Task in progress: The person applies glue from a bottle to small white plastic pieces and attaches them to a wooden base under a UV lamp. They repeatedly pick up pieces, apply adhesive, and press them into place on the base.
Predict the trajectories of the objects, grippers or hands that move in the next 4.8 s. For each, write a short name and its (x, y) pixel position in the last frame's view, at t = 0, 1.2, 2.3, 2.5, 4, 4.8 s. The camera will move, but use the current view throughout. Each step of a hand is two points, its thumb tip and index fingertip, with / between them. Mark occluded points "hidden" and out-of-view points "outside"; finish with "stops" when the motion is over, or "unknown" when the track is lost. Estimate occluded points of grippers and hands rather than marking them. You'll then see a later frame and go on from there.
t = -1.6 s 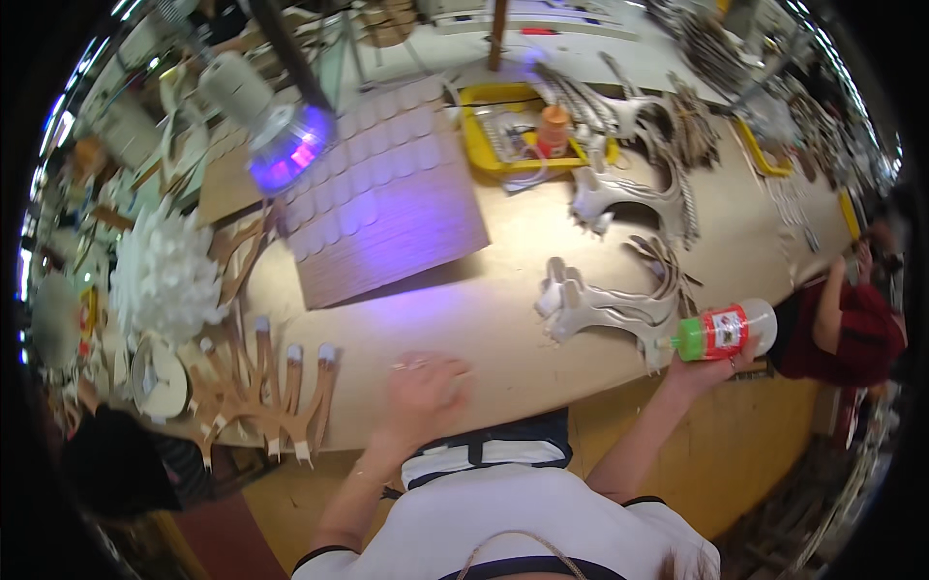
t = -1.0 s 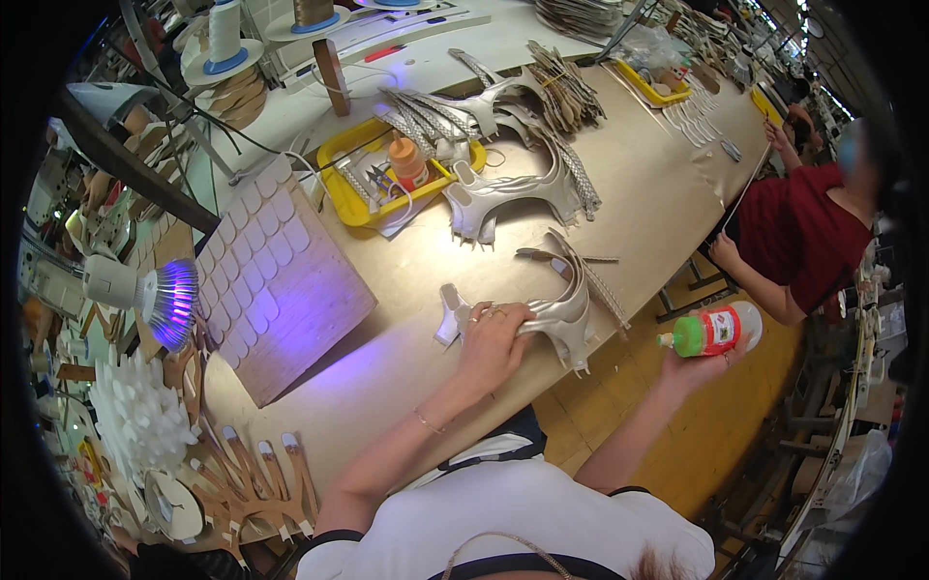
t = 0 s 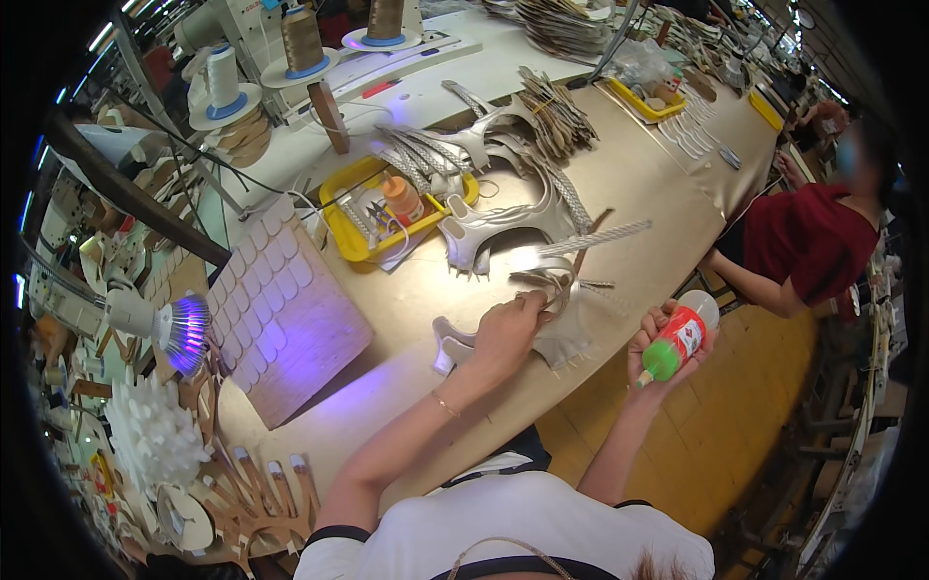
glue bottle with green cap and red label: (679, 338) (540, 387) (509, 352) (465, 345) (422, 404) (488, 446)
cardboard sheet with a few white tabs: (171, 275) (171, 275) (171, 275) (171, 275) (181, 270) (204, 355)
silver and tan sandal upper: (559, 333) (444, 298) (405, 387) (411, 397) (394, 399) (412, 404)
left hand: (547, 315)/(538, 303) (475, 314)/(458, 306) (346, 403)/(418, 388) (397, 408)/(425, 384) (177, 333)/(191, 325) (178, 408)/(178, 410)
right hand: (716, 330)/(676, 309) (548, 357)/(515, 343) (555, 323)/(468, 291) (492, 331)/(431, 295) (445, 428)/(396, 372) (542, 469)/(435, 398)

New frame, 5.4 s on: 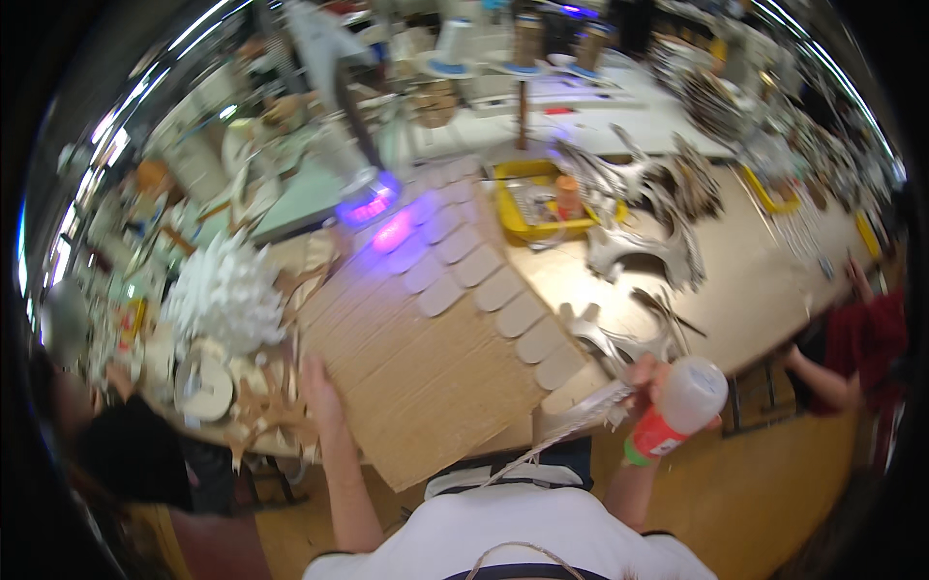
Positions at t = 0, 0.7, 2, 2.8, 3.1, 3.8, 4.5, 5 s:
glue bottle with green cap and red label: (674, 412) (621, 388) (558, 359) (544, 295) (506, 274) (476, 255) (505, 251) (481, 250)
cardboard sheet with a few white tabs: (428, 348) (284, 347) (761, 271) stops
silver and tan sandal upper: (592, 406) (536, 367) (601, 387) (482, 354) (482, 344) (469, 320) (470, 304) (456, 302)
left hand: (311, 354)/(311, 346) (174, 451)/(169, 431) (734, 248)/(719, 238) (457, 302)/(468, 292) (460, 280)/(472, 268) (448, 277)/(455, 273) (455, 290)/(441, 282) (444, 279)/(438, 261)
right hand: (724, 428)/(653, 389) (613, 345)/(587, 342) (583, 335)/(560, 330) (578, 260)/(515, 248) (518, 239)/(485, 243) (477, 220)/(453, 238) (541, 222)/(480, 235) (515, 218)/(458, 224)

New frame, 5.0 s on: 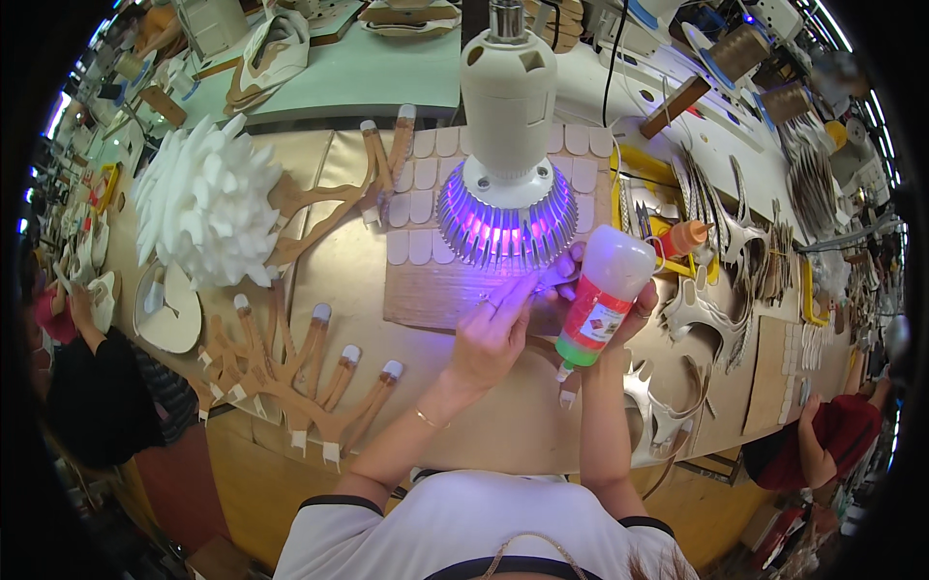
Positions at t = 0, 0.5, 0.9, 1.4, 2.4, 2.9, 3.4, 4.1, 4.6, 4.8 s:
glue bottle with green cap and red label: (601, 299) (672, 304) (641, 306) (632, 313) (629, 310) (645, 298) (636, 282) (642, 288) (627, 314) (630, 314)
silver and tan sandal upper: (543, 348) (549, 371) (554, 379) stops
left hand: (529, 298)/(533, 276) (541, 294)/(549, 295) (548, 303)/(548, 301) (547, 306)/(542, 304) (543, 304)/(541, 306) (544, 311)/(543, 311) (533, 305)/(541, 311) (528, 300)/(542, 307) stops
right hand: (659, 284)/(583, 243) (659, 352)/(692, 259) (585, 309)/(647, 275) (579, 316)/(618, 281) (584, 312)/(620, 283) (594, 295)/(628, 273) (589, 278)/(635, 253) (592, 284)/(637, 262) (568, 317)/(615, 286) (577, 319)/(616, 287)

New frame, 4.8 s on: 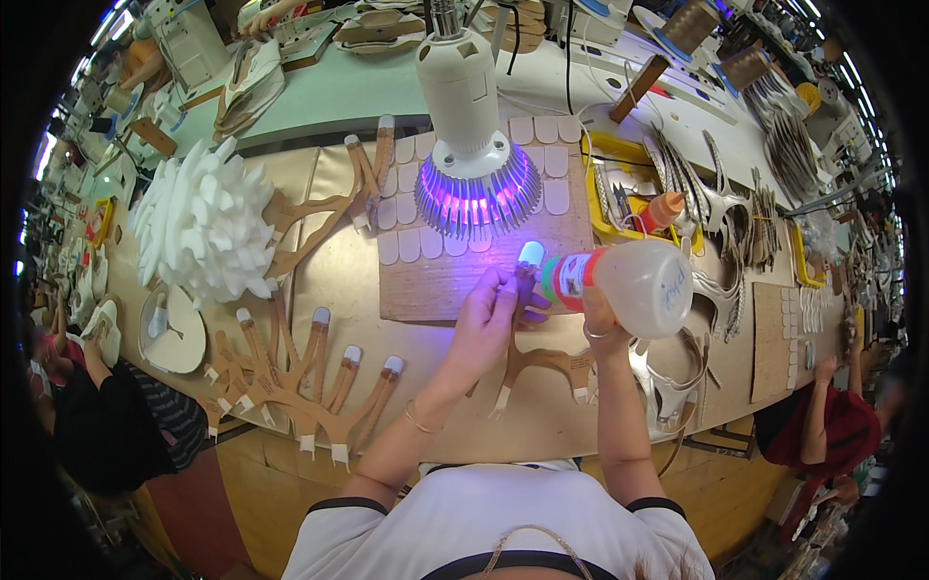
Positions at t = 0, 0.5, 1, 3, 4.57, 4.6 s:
glue bottle with green cap and red label: (614, 284) (625, 285) (624, 265) (707, 529) (744, 446) (744, 445)
silver and tan sandal upper: (546, 358) (546, 359) (548, 365) (754, 386) (763, 391) (763, 391)
left hand: (513, 278)/(524, 290) (512, 279)/(530, 278) (513, 289)/(530, 293) (739, 369)/(730, 340) (500, 384)/(478, 371) (505, 366)/(483, 353)
right hand: (563, 295)/(597, 259) (576, 290)/(606, 260) (576, 274)/(610, 250) (720, 542)/(718, 530) (764, 452)/(759, 430) (764, 452)/(759, 428)

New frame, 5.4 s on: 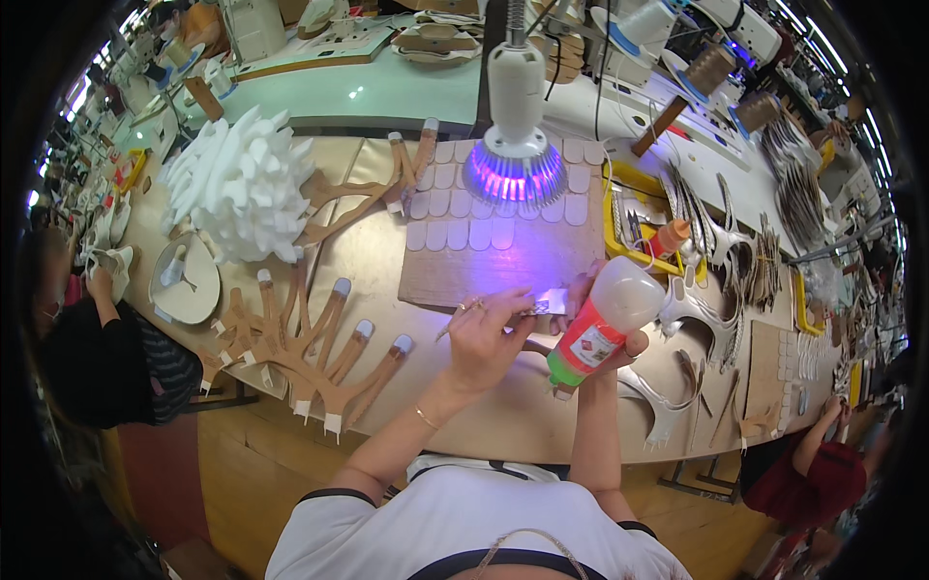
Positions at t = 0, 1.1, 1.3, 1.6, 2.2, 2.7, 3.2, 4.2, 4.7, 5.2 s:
glue bottle with green cap and red label: (602, 328) (587, 269) (632, 264) (611, 257) (598, 269) (610, 274) (612, 275) (610, 255) (615, 265) (631, 275)
silver and tan sandal upper: (537, 347) (537, 337) (535, 343) (538, 349) (539, 353) (542, 352) (544, 352) (544, 360) (547, 361) (548, 369)
left hand: (524, 314)/(526, 300) (510, 263)/(511, 256) (507, 260)/(515, 259) (522, 268)/(525, 273) (520, 273)/(517, 278) (514, 263)/(521, 271) (516, 268)/(523, 278) (522, 285)/(529, 293) (523, 286)/(531, 295) (521, 301)/(526, 309)
right hand: (642, 340)/(594, 269) (619, 273)/(589, 217) (648, 277)/(645, 218) (562, 267)/(607, 233) (553, 270)/(570, 253) (568, 280)/(601, 255) (566, 282)/(606, 254) (562, 261)/(589, 240) (572, 267)/(607, 246) (581, 275)/(624, 257)

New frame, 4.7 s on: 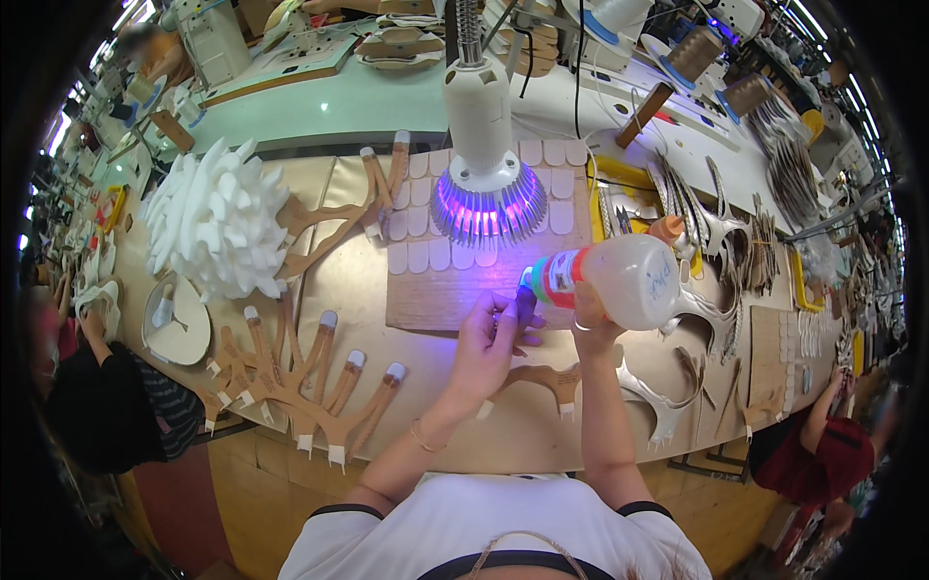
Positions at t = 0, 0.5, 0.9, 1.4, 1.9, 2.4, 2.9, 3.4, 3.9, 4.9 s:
glue bottle with green cap and red label: (605, 280) (624, 288) (730, 406) (737, 546) (721, 544) (725, 521) (736, 499) (739, 451) (739, 428) (565, 302)
silver and tan sandal upper: (543, 376) (546, 384) (621, 421) (724, 447) (706, 400) (723, 397) stops
silver and tan sandal upper: (650, 397) (650, 397) (650, 397) (650, 397) (650, 397) (642, 398) (596, 410) (576, 406) (545, 417) (509, 341)
left hand: (511, 306)/(520, 312) (510, 322)/(516, 328) (594, 404)/(592, 405) (776, 387)/(769, 393) (741, 330)/(733, 327) (666, 403)/(665, 378) (607, 438)/(607, 414) (533, 359)/(552, 359) (492, 351)/(467, 343) (492, 306)/(488, 291)
right hand: (561, 285)/(596, 260) (570, 292)/(615, 269) (744, 417)/(744, 399) (746, 565)/(749, 552) (731, 560)/(729, 549) (737, 537)/(736, 523) (753, 515)/(751, 498) (763, 465)/(759, 433) (767, 439)/(759, 394) (615, 289)/(548, 245)

